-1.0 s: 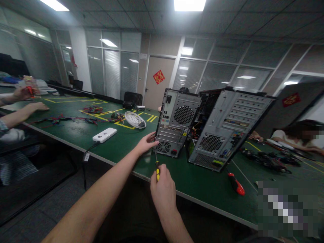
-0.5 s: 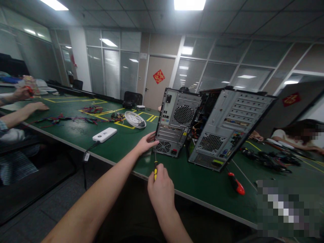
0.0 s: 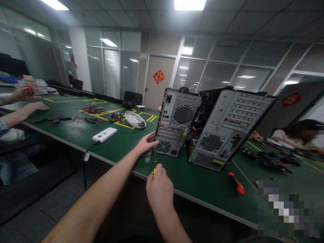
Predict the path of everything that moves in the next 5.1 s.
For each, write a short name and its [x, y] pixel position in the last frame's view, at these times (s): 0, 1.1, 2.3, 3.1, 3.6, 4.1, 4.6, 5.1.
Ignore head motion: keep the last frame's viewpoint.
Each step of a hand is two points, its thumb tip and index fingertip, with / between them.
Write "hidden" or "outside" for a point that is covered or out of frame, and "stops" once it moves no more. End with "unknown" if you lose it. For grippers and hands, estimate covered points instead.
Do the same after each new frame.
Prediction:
right hand: [155, 174]/[154, 170] [157, 174]/[155, 169] [152, 173]/[152, 170] [154, 166]/[152, 165] unknown

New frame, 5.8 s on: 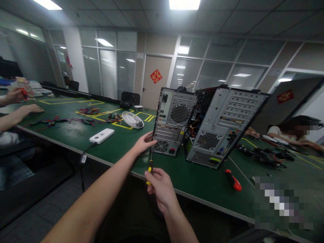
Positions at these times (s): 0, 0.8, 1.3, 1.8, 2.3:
right hand: [145, 170]/[149, 170] [149, 169]/[147, 171] [150, 170]/[148, 172] [148, 170]/[152, 168] [147, 176]/[150, 167]

